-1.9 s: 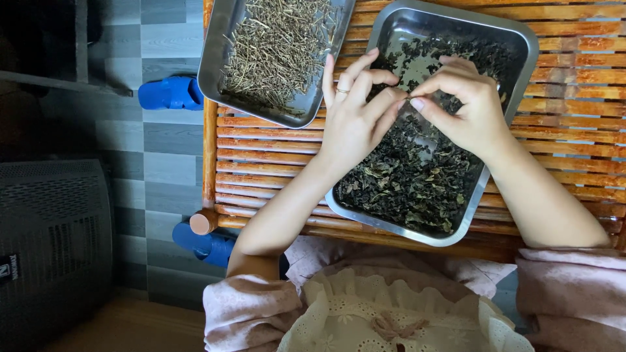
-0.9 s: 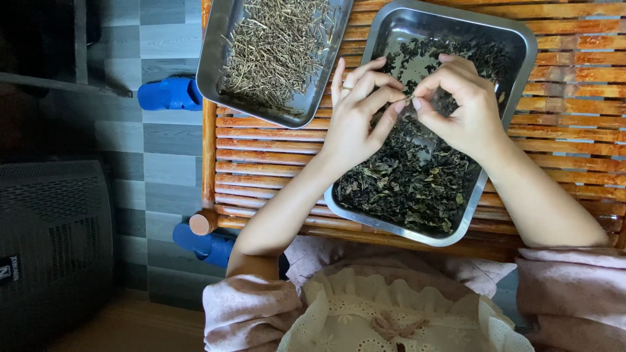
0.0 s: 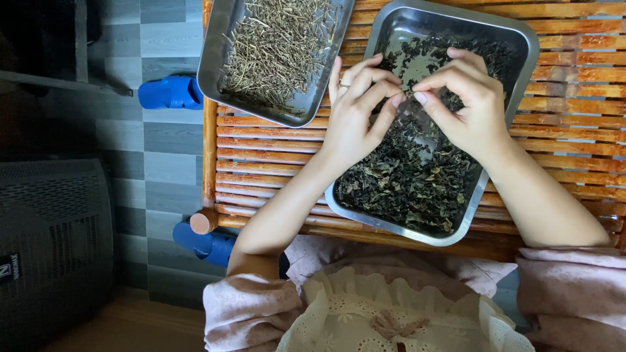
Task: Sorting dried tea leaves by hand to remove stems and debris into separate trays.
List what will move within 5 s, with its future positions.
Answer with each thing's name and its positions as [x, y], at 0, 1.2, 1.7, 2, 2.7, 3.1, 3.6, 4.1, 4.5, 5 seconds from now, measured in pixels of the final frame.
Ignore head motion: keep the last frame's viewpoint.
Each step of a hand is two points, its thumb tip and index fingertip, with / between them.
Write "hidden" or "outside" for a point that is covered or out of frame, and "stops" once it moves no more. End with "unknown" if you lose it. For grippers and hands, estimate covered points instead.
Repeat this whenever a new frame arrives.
left hand: [398, 99]/[400, 97] [395, 99]/[399, 102] [400, 102]/[396, 98] [400, 101]/[396, 90] [398, 97]/[397, 96] [399, 95]/[393, 99] [401, 92]/[397, 95] [408, 96]/[413, 79] [411, 96]/[408, 89] [407, 92]/[406, 93]

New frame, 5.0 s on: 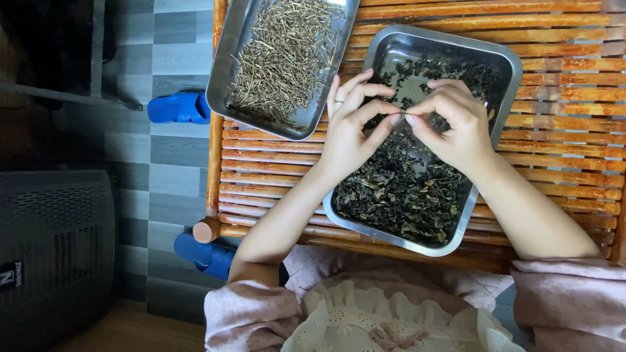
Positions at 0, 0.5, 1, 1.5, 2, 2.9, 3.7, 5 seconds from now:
left hand: [400, 114]/[398, 115] [399, 116]/[397, 117] [397, 116]/[397, 116] [395, 117]/[397, 117] [394, 117]/[402, 117] [400, 117]/[395, 108] [343, 85]/[346, 72] [373, 112]/[378, 105]
right hand: [410, 111]/[409, 111] [406, 115]/[408, 116] [407, 113]/[407, 112] [405, 118]/[407, 119] [404, 118]/[405, 119] [413, 104]/[413, 109] [417, 116]/[407, 110] [416, 118]/[395, 99]

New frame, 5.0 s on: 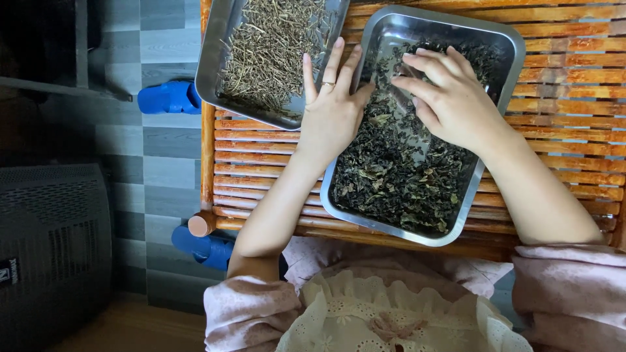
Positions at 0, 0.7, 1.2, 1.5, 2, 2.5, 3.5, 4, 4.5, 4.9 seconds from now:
left hand: [369, 96]/[374, 88] [374, 109]/[389, 103] [375, 116]/[402, 105] [374, 117]/[401, 104] [397, 113]/[393, 103] [391, 105]/[391, 103] [396, 109]/[395, 107] [386, 106]/[385, 101] [389, 105]/[387, 98] [388, 100]/[386, 97]
right hand: [415, 102]/[393, 82] [413, 99]/[400, 87] [407, 103]/[405, 101] [406, 106]/[411, 104] [404, 101]/[412, 98] [400, 99]/[405, 91] [405, 93]/[406, 99] [407, 99]/[407, 99] stops

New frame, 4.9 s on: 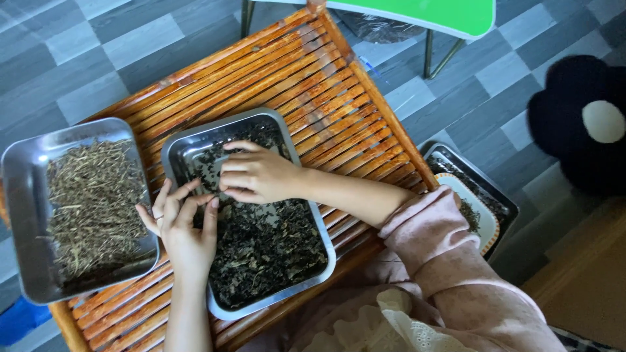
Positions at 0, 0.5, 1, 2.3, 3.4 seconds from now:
left hand: [213, 201]/[210, 199] [192, 200]/[189, 200] [187, 204]/[189, 193] [200, 210]/[206, 192] [219, 219]/[228, 221]
right hand: [222, 193]/[223, 192] [229, 156]/[225, 158] [236, 176]/[225, 179] [247, 198]/[235, 210] [248, 175]/[223, 176]

